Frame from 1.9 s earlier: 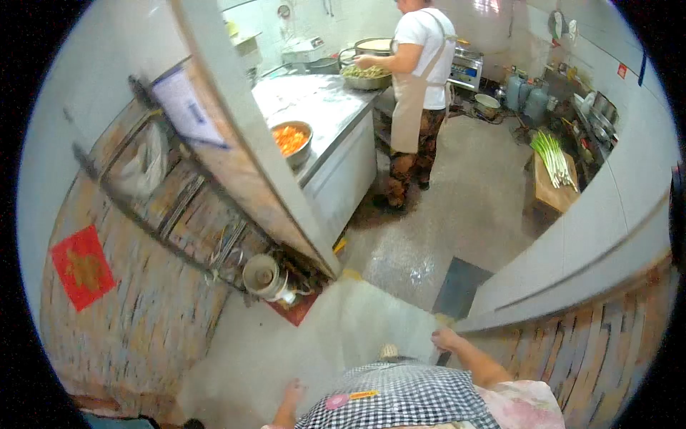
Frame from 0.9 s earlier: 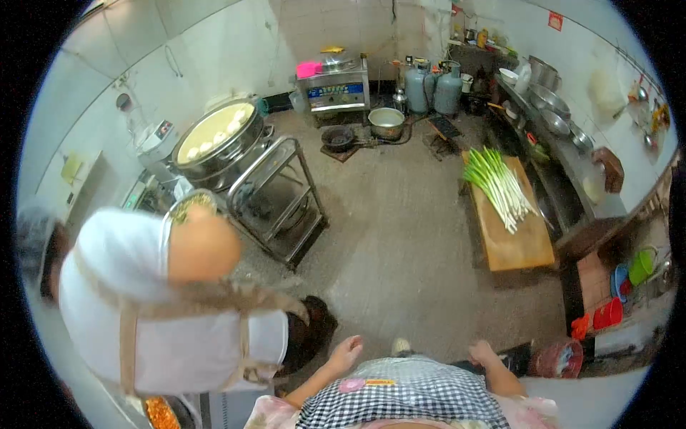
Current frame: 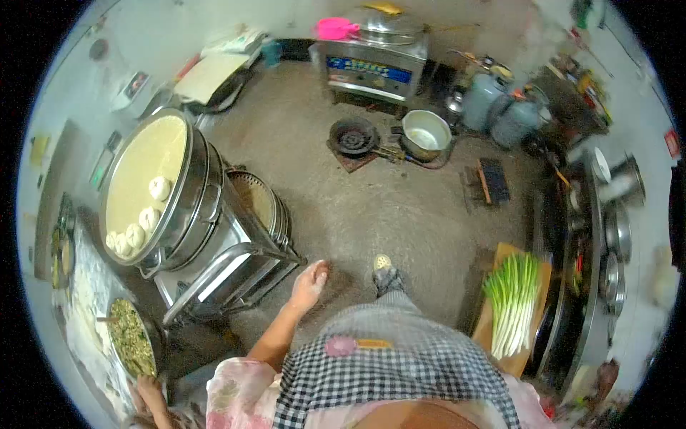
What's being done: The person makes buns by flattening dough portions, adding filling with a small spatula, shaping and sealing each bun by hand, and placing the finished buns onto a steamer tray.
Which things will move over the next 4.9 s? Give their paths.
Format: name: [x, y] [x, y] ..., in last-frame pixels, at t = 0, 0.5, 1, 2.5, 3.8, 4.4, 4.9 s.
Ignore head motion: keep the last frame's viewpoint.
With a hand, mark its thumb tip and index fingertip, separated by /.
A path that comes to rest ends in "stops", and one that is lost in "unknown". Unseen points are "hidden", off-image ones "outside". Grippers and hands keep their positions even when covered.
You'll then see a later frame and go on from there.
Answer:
left hand: [325, 278]/[322, 266] [297, 193]/[291, 187] [244, 113]/[240, 115] [128, 150]/[118, 158] [91, 262]/[91, 275] [91, 281]/[89, 286] [92, 274]/[92, 287]
right hand: [465, 342]/[463, 348] [385, 126]/[386, 130] [337, 91]/[341, 94] [145, 119]/[146, 121] [82, 243]/[79, 250] stops

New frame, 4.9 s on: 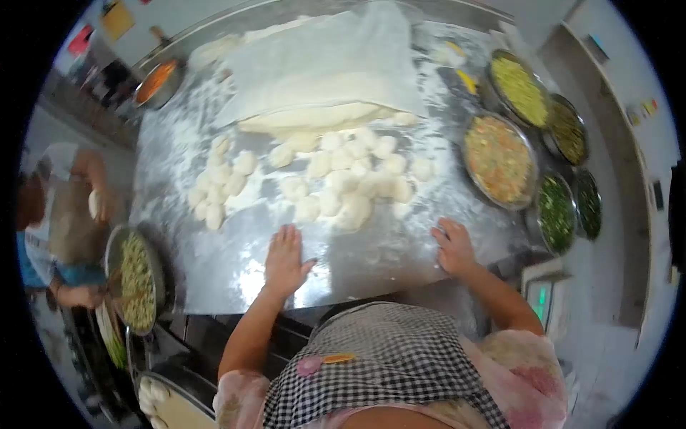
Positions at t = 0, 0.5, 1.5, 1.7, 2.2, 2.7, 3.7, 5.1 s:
white dough bun: hidden [282, 250] [220, 318] [207, 336] [195, 339] [162, 323] [140, 307] [137, 306]
small wooden spatula: hidden hidden [124, 303] [124, 303] [133, 301] [122, 270] [127, 308] [123, 257]
left hand: [311, 257]/[294, 230] [276, 223]/[273, 216] [223, 313]/[211, 306] [208, 331]/[197, 330] [194, 332]/[187, 334] [161, 320]/[154, 321] [140, 301]/[137, 307] [139, 301]/[133, 310]
right hand: [443, 249]/[435, 230] [436, 240]/[428, 223] [168, 293]/[165, 283] [123, 314]/[115, 313] [128, 292]/[130, 290] [125, 257]/[123, 255] [128, 303]/[129, 303] [127, 251]/[129, 252]

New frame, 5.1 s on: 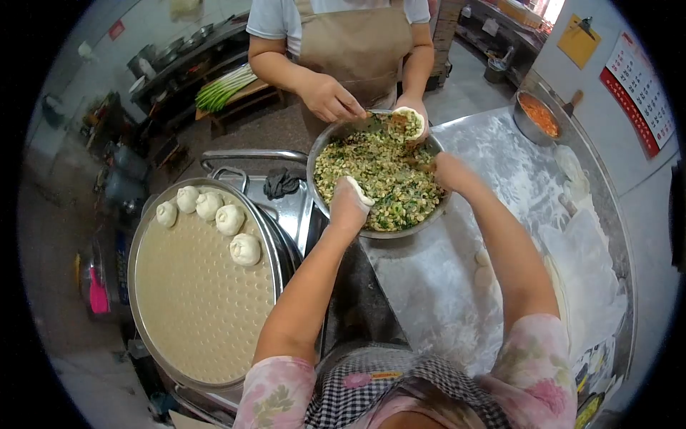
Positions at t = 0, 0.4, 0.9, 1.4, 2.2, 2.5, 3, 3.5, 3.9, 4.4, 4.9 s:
white dough bun: [359, 192] [360, 190] [368, 199] [363, 195] [368, 189] [382, 194] [370, 187] [362, 195] [385, 230] [401, 293] [410, 326]
small wooden spatula: [422, 166] [392, 187] [411, 197] [389, 213] [401, 170] [398, 150] [392, 192] [395, 182] [401, 182] stops
left hand: [371, 199]/[353, 186] [370, 196]/[353, 181] [378, 209]/[358, 181] [372, 203]/[354, 175] [381, 199]/[368, 168] [398, 219]/[387, 162] [385, 202]/[383, 173] [370, 203]/[368, 181] [405, 253]/[397, 200] [421, 303]/[423, 280] [402, 318]/[411, 305]
right hand: [434, 175]/[428, 173] [405, 191]/[397, 192] [431, 209]/[425, 210] [406, 229]/[393, 215] [398, 203]/[395, 187] [398, 197]/[391, 172] [437, 207]/[410, 191] [409, 210]/[403, 183] [406, 239]/[400, 217] [424, 312]/[408, 304] [421, 313]/[402, 309]

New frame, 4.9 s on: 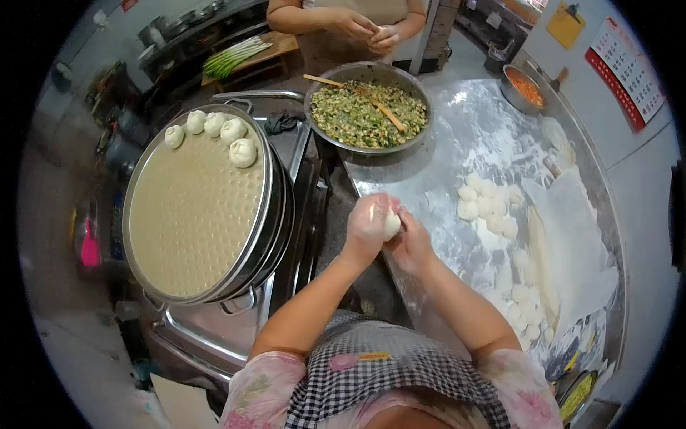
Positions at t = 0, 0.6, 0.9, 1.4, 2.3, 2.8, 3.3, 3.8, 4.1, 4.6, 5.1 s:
white dough bun: [389, 223] [342, 227] [318, 245] [231, 193] [237, 195] stops
white dough bun: [467, 210] [467, 210] [467, 210] [467, 210] [467, 210] [450, 272] [455, 271] [459, 270] [473, 264] [354, 174] [328, 115]
small wooden spatula: [389, 115] [389, 115] [389, 115] [389, 115] [389, 115] [389, 115] [389, 115] [389, 115] [389, 115] [384, 110] [371, 124]
left hand: [379, 195]/[389, 194] [336, 218]/[337, 208] [289, 222]/[314, 222] [159, 191]/[174, 175] [465, 223]/[469, 207] [453, 277]/[459, 262] [482, 285]/[490, 256] [465, 268]/[458, 258] [473, 246]/[472, 245] [372, 172]/[365, 159] [347, 106]/[338, 100]
right hand: [399, 206]/[381, 202] [364, 235]/[362, 232] [326, 244]/[326, 237] [225, 189]/[232, 185] [462, 313]/[461, 303] [483, 341]/[479, 336] [483, 335]/[478, 329] [492, 300]/[488, 293] [486, 259]/[478, 262] [401, 126]/[401, 117] [386, 114]/[383, 110]

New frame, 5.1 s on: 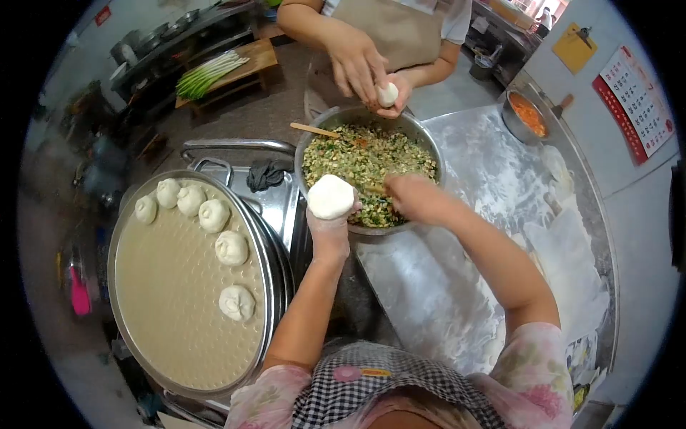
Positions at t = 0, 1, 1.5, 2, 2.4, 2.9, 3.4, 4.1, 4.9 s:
white dough bun: [330, 197] [334, 155] [378, 154] [386, 157] [387, 159] [384, 164] [384, 159] [365, 159] [373, 174]
small wooden spatula: [375, 189] [399, 153] [434, 148] [408, 166] [400, 171] [399, 174] [400, 167] [409, 166] [391, 184]
left hand: [357, 194]/[343, 182] [359, 153]/[348, 148] [391, 162]/[387, 159] [394, 167]/[377, 153] [398, 171]/[376, 151] [389, 175]/[375, 153] [393, 168]/[377, 146] [381, 166]/[365, 145] [386, 190]/[382, 166]
right hand: [400, 193]/[395, 185] [422, 164]/[419, 162] [445, 161]/[445, 159] [428, 163]/[424, 164] [416, 173]/[416, 177] [418, 171]/[417, 176] [421, 174]/[417, 173] [428, 182]/[427, 179] [432, 194]/[415, 183]

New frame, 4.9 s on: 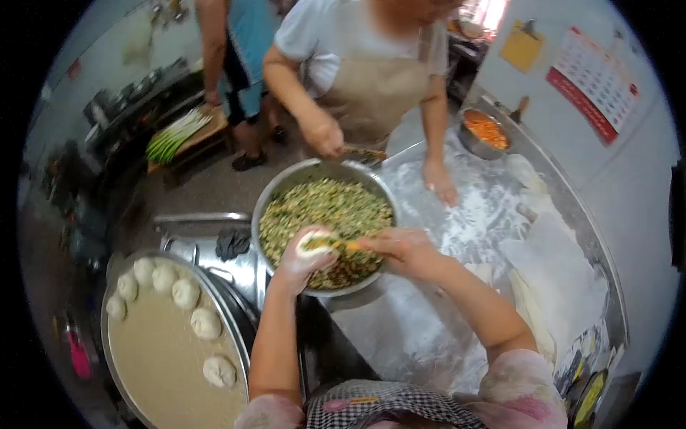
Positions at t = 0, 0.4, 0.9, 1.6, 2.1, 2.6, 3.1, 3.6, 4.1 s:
white dough bun: [316, 245] [312, 286] [343, 388] outside outside outside outside [214, 428] [212, 425]
small wooden spatula: [343, 245] [357, 258] stops
left hand: [333, 256]/[327, 231] [321, 290]/[309, 262] [371, 390]/[349, 347] outside outside/[304, 422] outside outside outside/[206, 420] outside/[201, 417]
right hand: [381, 251]/[361, 244] [348, 292]/[339, 271] [374, 382]/[368, 373] outside [324, 425]/[310, 428] outside outside [209, 416]/[203, 402] [196, 345]/[198, 322]

